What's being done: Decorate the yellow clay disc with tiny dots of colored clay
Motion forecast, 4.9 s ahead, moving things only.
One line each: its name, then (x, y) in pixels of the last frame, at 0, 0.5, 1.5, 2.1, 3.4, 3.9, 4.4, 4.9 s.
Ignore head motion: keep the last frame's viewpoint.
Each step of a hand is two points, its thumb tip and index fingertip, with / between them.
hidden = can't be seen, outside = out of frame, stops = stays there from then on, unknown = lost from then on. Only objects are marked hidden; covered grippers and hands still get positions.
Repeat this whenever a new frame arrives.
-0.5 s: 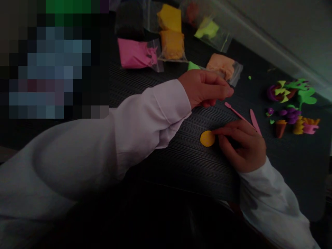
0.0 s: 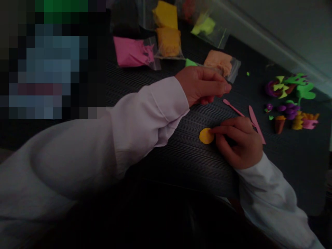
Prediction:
tiny reddish clay bit: hidden hidden hidden (230, 102) (228, 107) (242, 102) (237, 106) (233, 109)
left hand: (235, 87)/(226, 92) (235, 88)/(227, 91) (232, 96)/(226, 99) (227, 106)/(222, 107) (229, 108)/(220, 107) (229, 103)/(221, 104) (228, 102)/(221, 102) (228, 98)/(223, 100)
right hand: (218, 138)/(211, 133) (218, 139)/(210, 134) (242, 118)/(244, 108) (235, 112)/(234, 105) (231, 112)/(230, 111) (246, 104)/(242, 103) (247, 102)/(236, 98) (261, 96)/(237, 89)

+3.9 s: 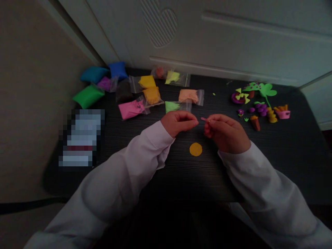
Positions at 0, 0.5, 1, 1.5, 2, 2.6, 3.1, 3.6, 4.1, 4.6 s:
tiny reddish clay bit: (207, 121) (207, 123) (207, 125) (207, 126) (205, 130) hidden hidden hidden hidden hidden
left hand: (199, 124)/(196, 124) (198, 123)/(196, 122) (197, 121)/(196, 121) (197, 120)/(196, 120) (198, 121)/(196, 121) (197, 120)/(196, 120) (198, 121)/(196, 120) (197, 120)/(195, 120) (191, 115)/(187, 116) (187, 122)/(180, 121)
right hand: (209, 122)/(208, 121) (213, 118)/(205, 117) (217, 114)/(202, 112) (211, 129)/(208, 126) (208, 131)/(206, 129) (217, 122)/(217, 129) (217, 119)/(219, 130) (218, 119)/(220, 131) (214, 117)/(212, 122) (216, 119)/(213, 122)

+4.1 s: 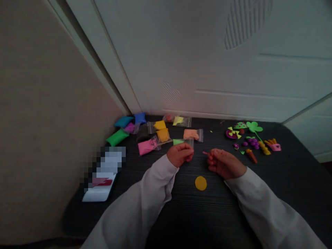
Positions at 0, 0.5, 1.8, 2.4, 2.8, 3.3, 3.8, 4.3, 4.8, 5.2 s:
left hand: (195, 151)/(192, 151) (192, 156)/(186, 155) (179, 151)/(177, 149) (193, 153)/(191, 152) (196, 152)/(194, 152) stops

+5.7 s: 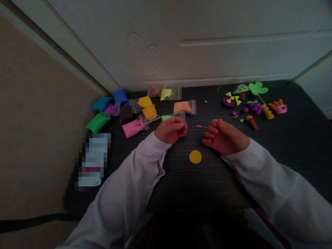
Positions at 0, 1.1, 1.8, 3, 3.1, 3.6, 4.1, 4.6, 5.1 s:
left hand: (184, 126)/(183, 125) (184, 126)/(183, 125) (182, 124)/(181, 124) (176, 115)/(181, 118) stops
right hand: (217, 121)/(218, 128) (219, 121)/(219, 130) (211, 135)/(211, 138) (213, 138)/(213, 143) (213, 137)/(215, 143) (218, 132)/(219, 137) (218, 133)/(220, 134) (221, 128)/(226, 138) (225, 129)/(226, 136)

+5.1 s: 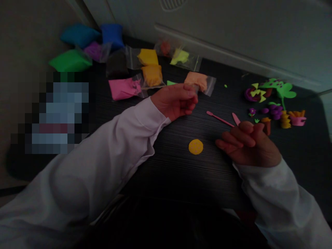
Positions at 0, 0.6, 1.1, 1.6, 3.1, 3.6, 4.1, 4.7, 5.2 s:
right hand: (259, 124)/(251, 135) (261, 126)/(252, 135) (261, 126)/(252, 135) (258, 128)/(255, 136) (236, 135)/(238, 124) (237, 133)/(237, 124) (236, 132)/(234, 127) (230, 137)/(231, 124) (214, 148)/(213, 133)

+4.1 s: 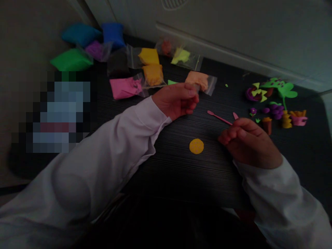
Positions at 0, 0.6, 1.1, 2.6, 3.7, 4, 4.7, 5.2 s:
tiny reddish clay bit: hidden hidden (209, 141) (205, 144) (205, 144) (204, 144) (196, 146) hidden
right hand: (237, 131)/(235, 126) (231, 136)/(232, 124) (214, 147)/(213, 132) (211, 151)/(206, 140) (211, 151)/(207, 137) (209, 152)/(203, 141) (205, 154)/(197, 145) (208, 155)/(201, 150)

